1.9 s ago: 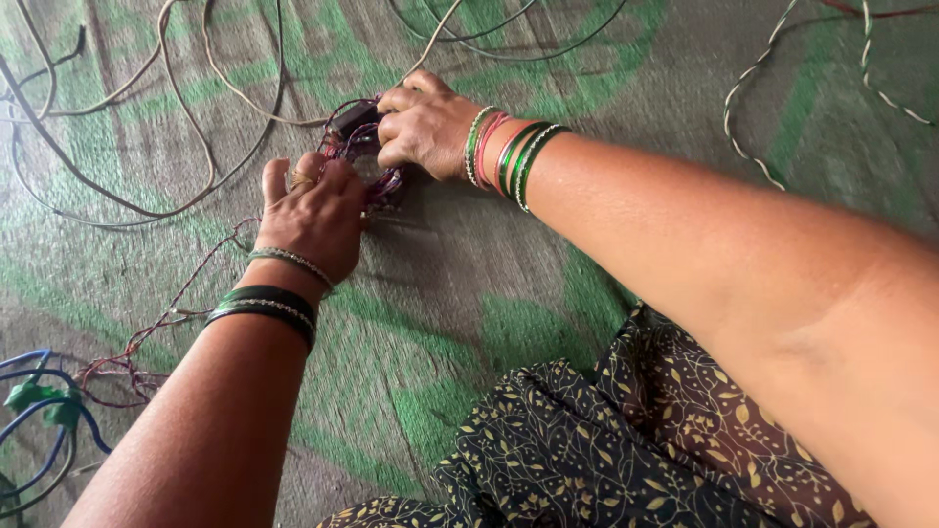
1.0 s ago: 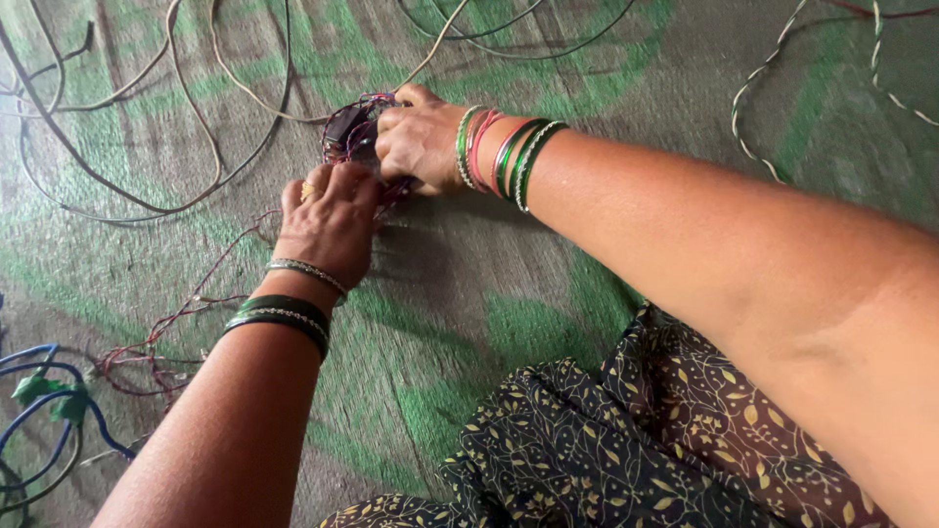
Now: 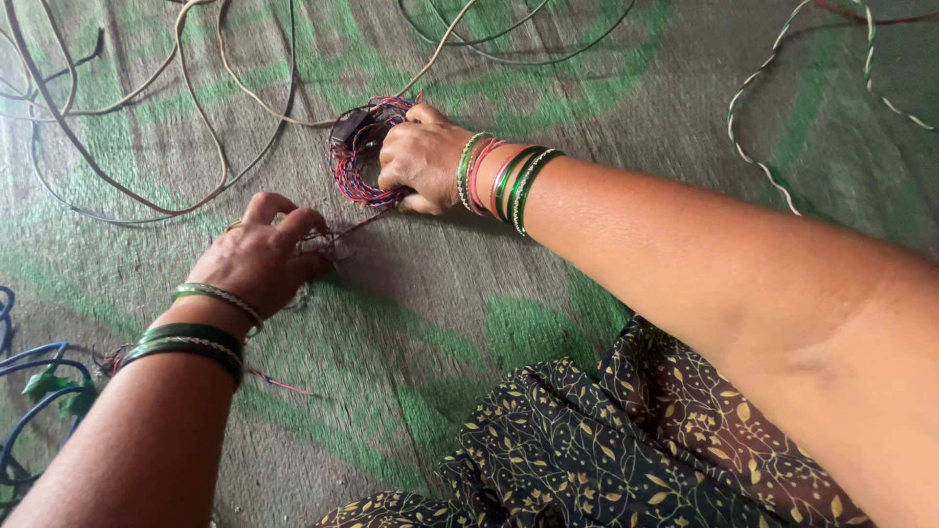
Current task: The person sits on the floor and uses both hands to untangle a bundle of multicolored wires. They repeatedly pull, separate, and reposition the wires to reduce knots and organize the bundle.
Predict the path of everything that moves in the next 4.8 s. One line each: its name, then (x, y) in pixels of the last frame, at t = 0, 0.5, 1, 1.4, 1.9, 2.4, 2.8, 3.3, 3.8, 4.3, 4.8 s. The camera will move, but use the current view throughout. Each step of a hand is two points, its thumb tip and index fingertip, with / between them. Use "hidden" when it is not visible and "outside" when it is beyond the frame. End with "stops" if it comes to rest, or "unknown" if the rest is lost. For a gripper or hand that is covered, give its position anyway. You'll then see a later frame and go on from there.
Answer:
coiled bundle of multicolored wires: (370, 151) (368, 150) (368, 152) (367, 154) (373, 149) (386, 131) (408, 114) stops
left hand: (322, 266)/(320, 227) (280, 227)/(270, 220) (307, 271)/(297, 244) (338, 286)/(313, 226) (281, 198)/(275, 207) (285, 213)/(287, 226) (339, 254)/(317, 222) (309, 211)/(302, 205) (349, 259)/(322, 215) (338, 212)/(320, 207) (364, 233)/(337, 202)
right hand: (410, 211)/(406, 191) (405, 208)/(400, 192) (406, 210)/(400, 195) (405, 210)/(393, 194) (407, 203)/(402, 187) (411, 182)/(415, 167) (427, 168)/(431, 151) (426, 166)/(428, 155) (426, 166)/(428, 156) (426, 165)/(426, 153) (421, 175)/(428, 147)

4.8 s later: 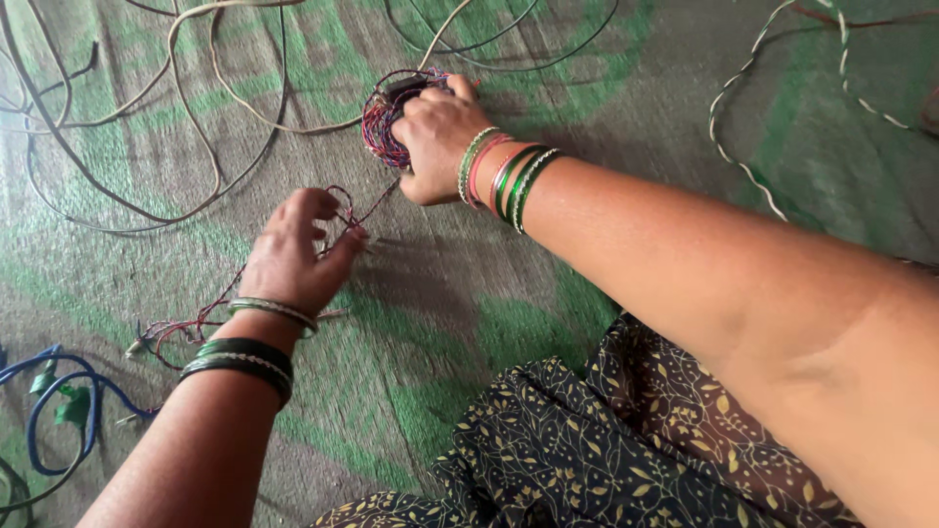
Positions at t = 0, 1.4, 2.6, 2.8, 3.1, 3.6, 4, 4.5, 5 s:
coiled bundle of multicolored wires: (393, 117) (424, 124) stops
left hand: (357, 235)/(330, 205) (312, 203)/(291, 190) (175, 188)/(187, 204) (153, 197)/(159, 206) (241, 273)/(222, 284) (324, 217)/(314, 188) (305, 194)/(303, 185) (313, 203)/(314, 193) (321, 217)/(323, 209)
right hand: (413, 177)/(419, 149) (348, 191)/(340, 183) (348, 231)/(347, 222) (353, 222)/(355, 212) (344, 193)/(344, 192) (349, 204)/(331, 204) (352, 177)/(329, 164) (344, 213)/(337, 202) (352, 226)/(349, 220)

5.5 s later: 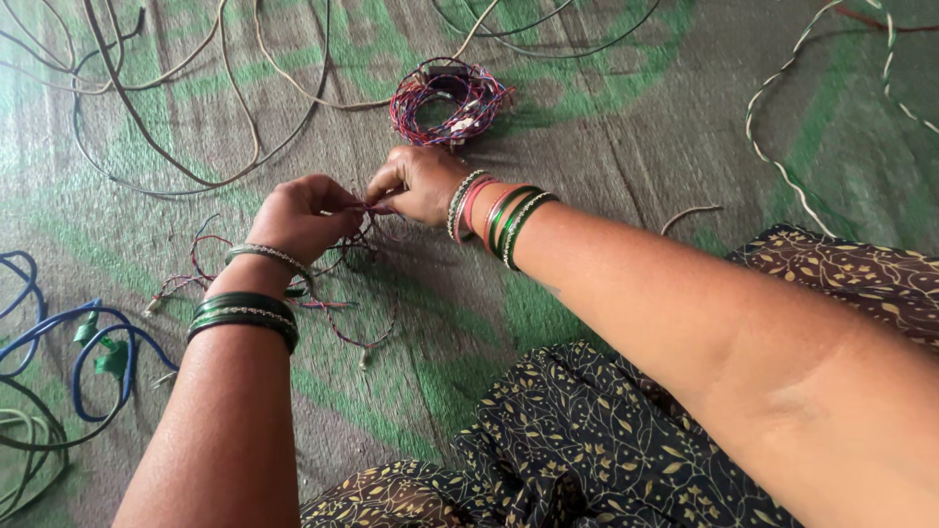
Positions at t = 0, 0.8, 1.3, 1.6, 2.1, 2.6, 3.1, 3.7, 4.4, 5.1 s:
left hand: (355, 219)/(350, 209) (357, 224)/(356, 215) (359, 224)/(351, 202) (361, 219)/(346, 211) (363, 212)/(363, 200) (379, 238)/(374, 208) (296, 197)/(294, 183) (245, 197)/(224, 193) (279, 210)/(257, 172) (183, 223)/(173, 222)
right hand: (379, 215)/(371, 201) (385, 215)/(376, 208) (377, 208)/(378, 199) (378, 187)/(381, 184) (368, 188)/(372, 190) (372, 175)/(386, 190) (407, 147)/(416, 151) (375, 183)/(389, 152) (338, 124)/(335, 127) (374, 201)/(370, 200)

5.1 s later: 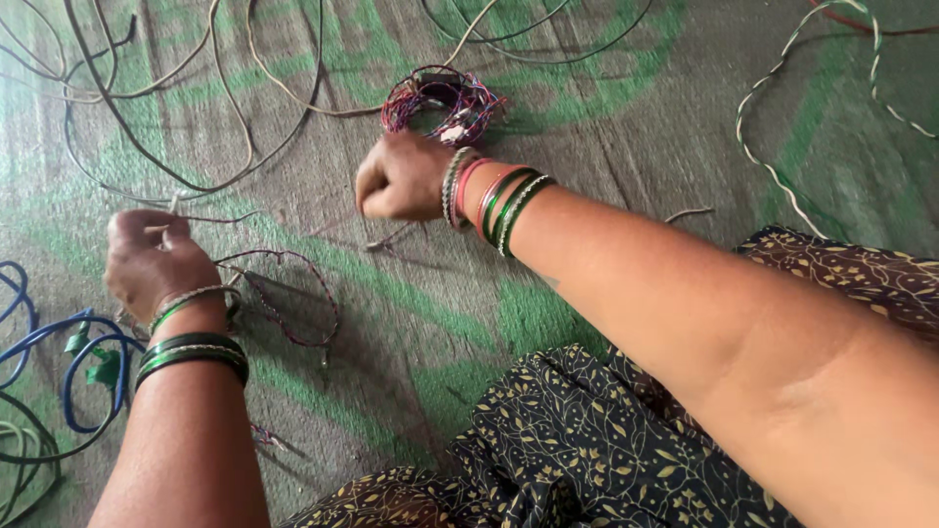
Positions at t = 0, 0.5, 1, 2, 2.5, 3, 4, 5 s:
coiled bundle of multicolored wires: (443, 110) (442, 109) (421, 126) (488, 90) (488, 93) (479, 98) (454, 130) (453, 134)
left hand: (178, 228)/(168, 227) (198, 232)/(166, 212) (382, 223)/(378, 179) (305, 189)/(295, 188) (319, 227)/(295, 197) (356, 158)/(343, 128) (441, 167)/(452, 154) (447, 180)/(457, 164)
right hand: (371, 205)/(366, 205) (327, 173)/(351, 177) (428, 144)/(429, 117) (489, 142)/(500, 115) (484, 139)/(488, 114) (483, 158)/(485, 119) (500, 166)/(465, 148) (502, 143)/(478, 153)

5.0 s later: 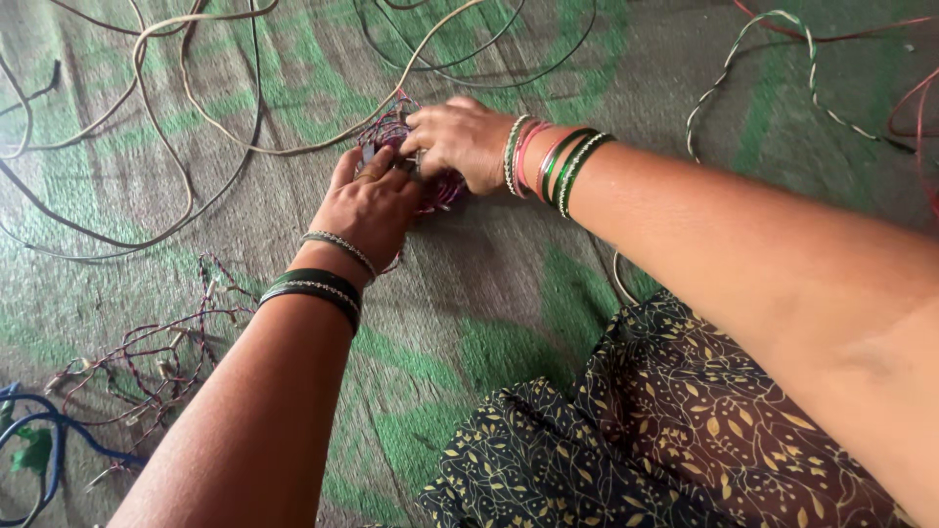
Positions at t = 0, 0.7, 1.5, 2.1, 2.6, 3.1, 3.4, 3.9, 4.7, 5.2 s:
coiled bundle of multicolored wires: (406, 161) (404, 156) (392, 175) (396, 171) (407, 159) (401, 152) (391, 148) (388, 154) (382, 157) (397, 164)
left hand: (403, 206)/(412, 190) (450, 223)/(439, 190) (406, 249)/(386, 233) (384, 235)/(361, 225) (393, 241)/(373, 188) (376, 231)/(369, 182) (360, 222)/(364, 171) (353, 223)/(358, 158) (394, 236)/(382, 186) (402, 244)/(393, 187)
right hand: (456, 168)/(433, 179) (439, 143)/(411, 126) (417, 209)/(414, 180) (436, 206)/(402, 190) (446, 166)/(424, 183) (421, 215)/(398, 168) (405, 208)/(378, 137) (427, 170)/(385, 187) (414, 229)/(387, 163) (445, 179)/(411, 178)

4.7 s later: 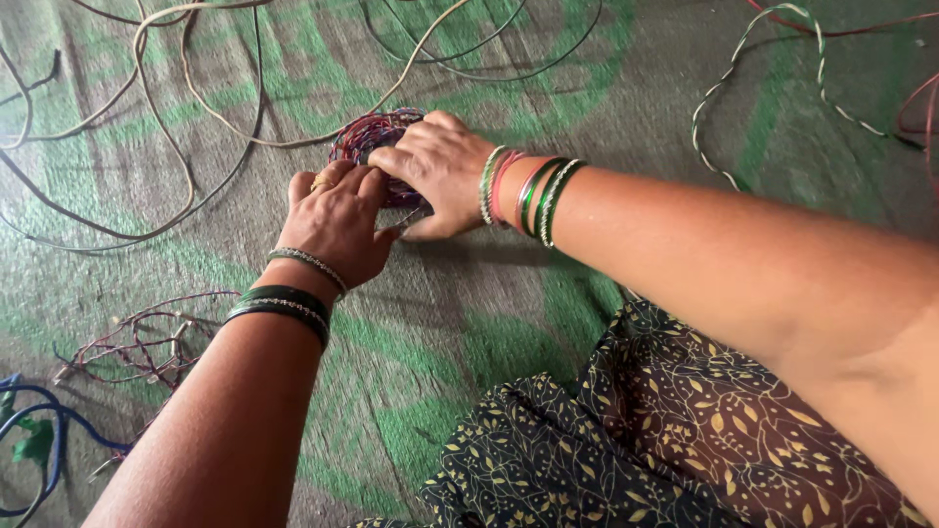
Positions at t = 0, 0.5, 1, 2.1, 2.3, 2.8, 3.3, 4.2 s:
coiled bundle of multicolored wires: (379, 155) (394, 162) (398, 168) (392, 159) stops
left hand: (391, 235)/(379, 185) (399, 244)/(389, 185) (379, 211)/(383, 209) (402, 263)/(396, 162) (402, 292)/(378, 179) (345, 318)/(331, 240) (273, 329)/(265, 290) (123, 280)/(128, 277)
right hand: (411, 228)/(383, 161) (443, 178)/(408, 176) (448, 205)/(401, 172) (433, 171)/(426, 180) (464, 191)/(428, 187) (395, 266)/(386, 230) (366, 266)/(373, 263) (426, 252)/(413, 250)

